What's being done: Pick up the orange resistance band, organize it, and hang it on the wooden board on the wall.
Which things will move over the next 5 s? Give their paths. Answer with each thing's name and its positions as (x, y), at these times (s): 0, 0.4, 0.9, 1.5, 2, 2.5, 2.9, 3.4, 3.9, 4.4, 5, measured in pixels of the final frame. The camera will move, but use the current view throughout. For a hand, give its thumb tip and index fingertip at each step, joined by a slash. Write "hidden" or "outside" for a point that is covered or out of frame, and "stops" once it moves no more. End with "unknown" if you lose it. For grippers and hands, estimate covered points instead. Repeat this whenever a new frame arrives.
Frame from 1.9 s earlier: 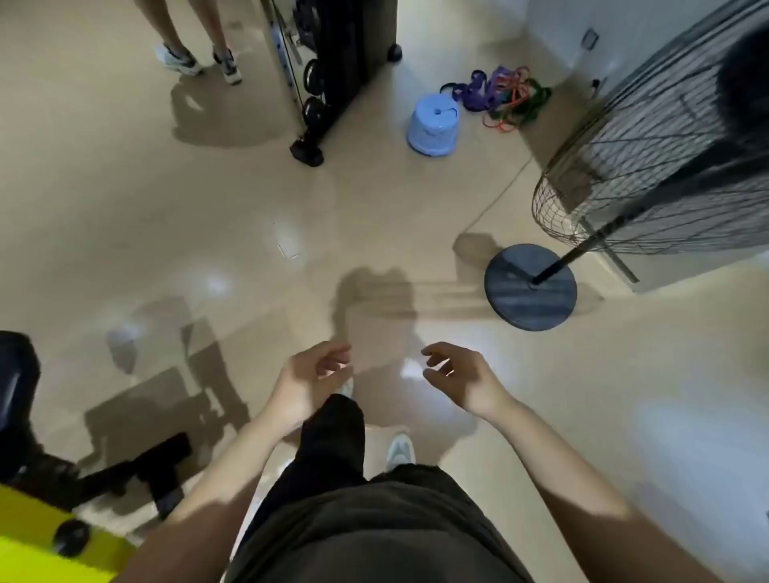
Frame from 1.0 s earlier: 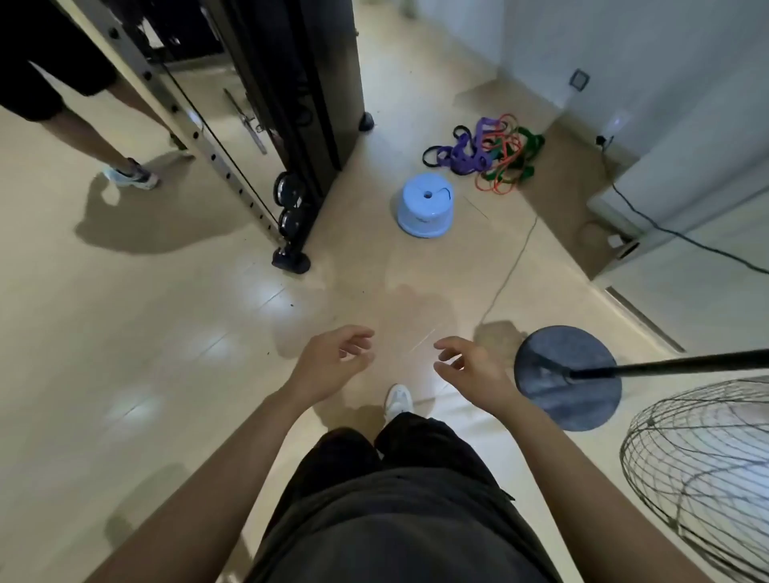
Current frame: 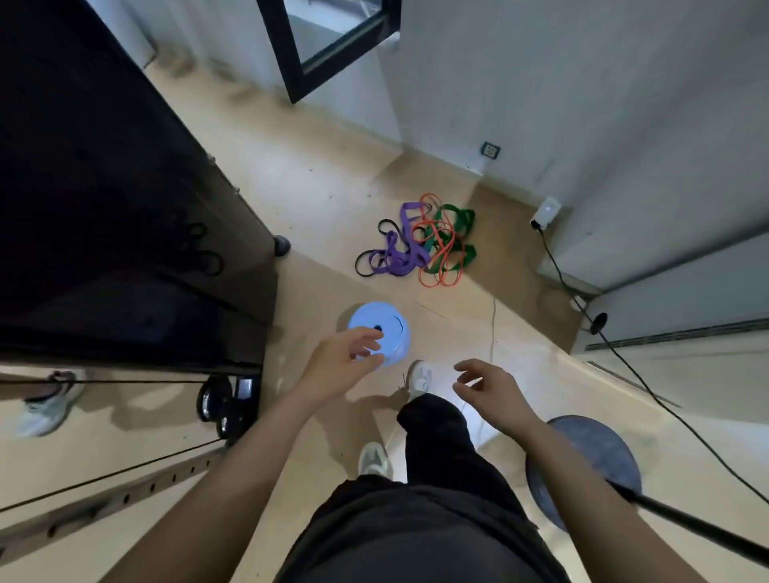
orange resistance band: (439, 240) (439, 240) (439, 240) (439, 240) (436, 236) (439, 216) (440, 201) (450, 201) (454, 200) (440, 177) (461, 177)
left hand: (382, 358)/(384, 337) (409, 245)/(409, 231) (385, 156)/(389, 154) (422, 215)/(423, 215) (421, 241)/(419, 242) (432, 188)/(428, 188) (445, 161)/(445, 158) (446, 152)/(445, 153) (459, 167)/(459, 170) (447, 133)/(450, 132) (430, 106)/(433, 109)
right hand: (456, 386)/(453, 372) (456, 266)/(454, 260) (444, 181)/(445, 176) (444, 223)/(444, 222) (451, 239)/(448, 237) (466, 207)/(465, 208) (447, 183)/(444, 176) (462, 162)/(464, 163) (478, 171)/(478, 174) (448, 150)/(442, 156) (463, 152)/(455, 162)

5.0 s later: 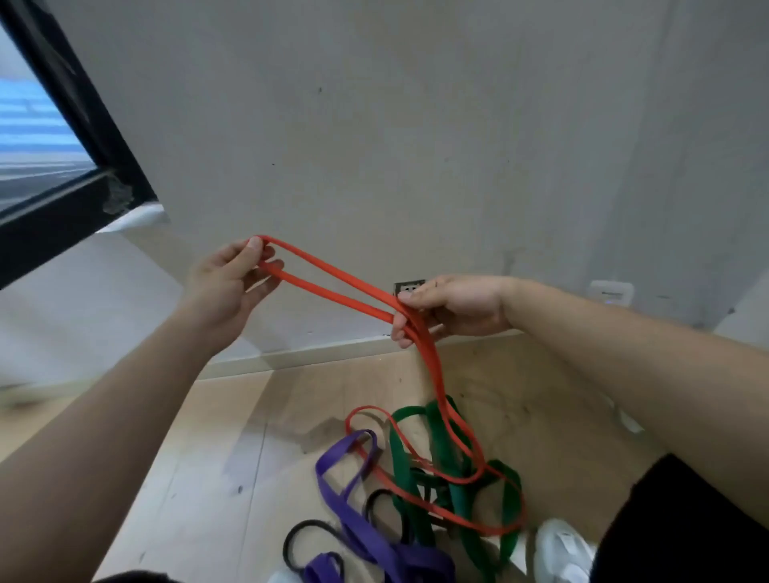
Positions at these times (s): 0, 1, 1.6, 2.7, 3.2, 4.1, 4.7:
orange resistance band: (427, 355) (447, 350) (444, 339) (429, 351) (411, 331) (405, 353) (407, 331)
left hand: (257, 243)/(268, 246) (409, 302)/(402, 289) (364, 271)/(365, 254) (396, 274)/(401, 263) (314, 216)/(318, 208) (391, 267)/(395, 257) (357, 219)/(360, 207)
right hand: (399, 298)/(396, 329) (414, 279)/(418, 310) (419, 283)/(416, 311) (407, 251)/(402, 281) (412, 287)/(413, 314) (397, 253)/(401, 282) (413, 259)/(418, 290)

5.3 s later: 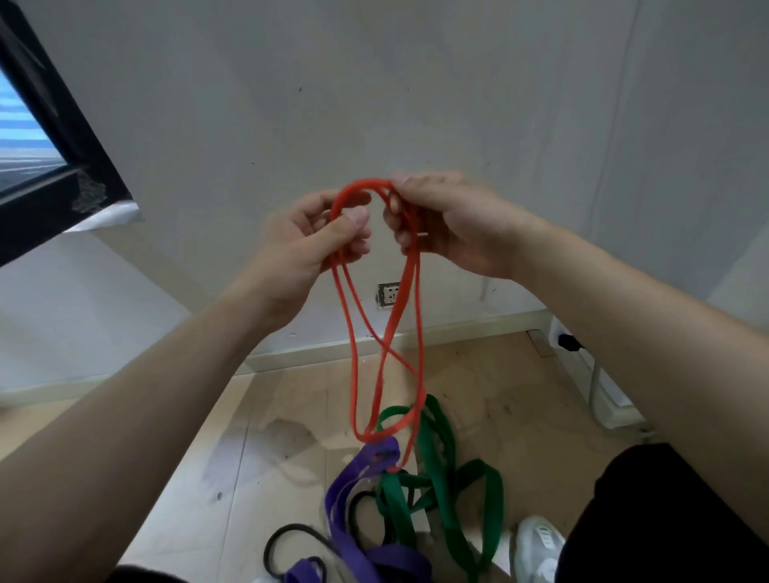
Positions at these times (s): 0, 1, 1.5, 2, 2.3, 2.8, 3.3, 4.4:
orange resistance band: (387, 331) (363, 305) (401, 319) (392, 328) (366, 320) (397, 330) (373, 321) (385, 330)
left hand: (368, 217)/(369, 206) (285, 238)/(291, 229) (365, 242)/(365, 226) (357, 231)/(362, 224) (315, 224)/(322, 217) (369, 266)/(373, 252) (308, 210)/(312, 203) (365, 253)/(367, 242)
right hand: (392, 183)/(395, 212) (398, 274)/(403, 300) (391, 191)/(402, 221) (398, 257)/(413, 291) (409, 271)/(417, 303) (387, 239)/(394, 273) (399, 283)/(400, 314) (398, 256)/(408, 291)

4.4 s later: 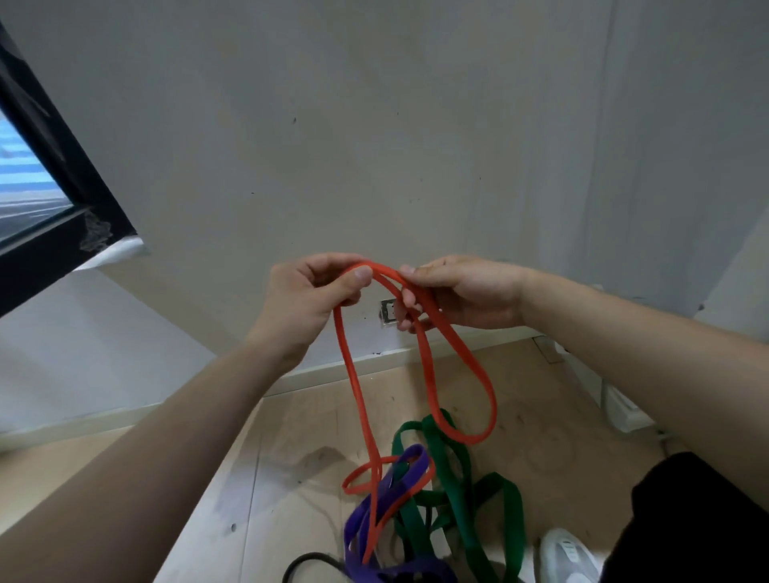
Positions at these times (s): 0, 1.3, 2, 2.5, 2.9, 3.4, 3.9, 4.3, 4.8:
orange resistance band: (390, 349) (325, 325) (323, 327) (352, 376) (362, 330) (390, 289) (410, 297) (408, 330) (441, 301)
left hand: (366, 274)/(368, 264) (262, 257)/(264, 255) (285, 261)/(288, 255) (353, 282)/(355, 270) (377, 320)/(379, 312) (375, 337)/(379, 329) (366, 228)/(372, 221) (396, 216)/(402, 210) (394, 255)/(399, 240)
right hand: (398, 276)/(410, 309) (442, 289)/(435, 288) (462, 332)/(453, 323) (362, 307)/(354, 299) (390, 237)/(381, 245) (479, 177)/(470, 187) (471, 318)/(469, 314) (409, 230)/(405, 228) (451, 150)/(447, 159)

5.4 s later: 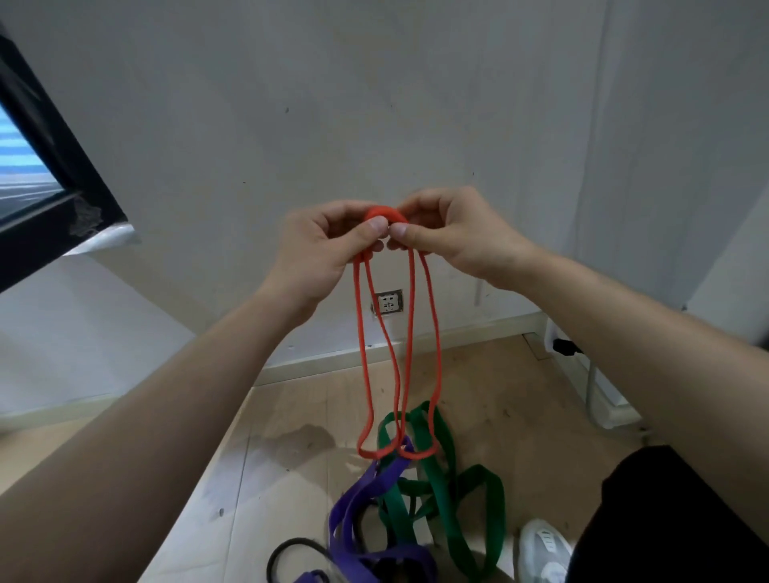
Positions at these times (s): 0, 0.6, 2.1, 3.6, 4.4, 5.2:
orange resistance band: (396, 331) (410, 320) (392, 341) (378, 299) outside outside
left hand: (379, 222)/(385, 211) (430, 301)/(423, 278) (398, 290)/(406, 286) (350, 232)/(352, 218) outside outside
right hand: (392, 231)/(386, 225) (409, 202)/(404, 187) (421, 309)/(403, 279) (402, 253)/(396, 246) outside outside

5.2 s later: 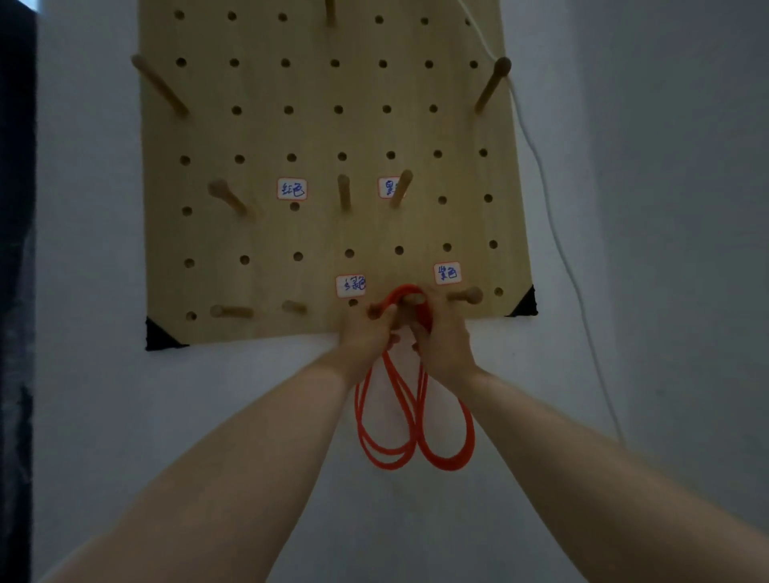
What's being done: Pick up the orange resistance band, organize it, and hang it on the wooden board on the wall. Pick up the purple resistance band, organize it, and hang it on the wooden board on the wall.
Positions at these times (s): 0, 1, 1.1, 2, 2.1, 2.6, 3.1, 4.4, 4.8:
orange resistance band: (413, 385) (420, 487) (420, 487) (420, 487) (420, 487) (420, 487) (420, 487) (420, 487) hidden
left hand: (392, 303)/(396, 310) outside outside unknown
right hand: (415, 318)/(413, 295) outside outside unknown

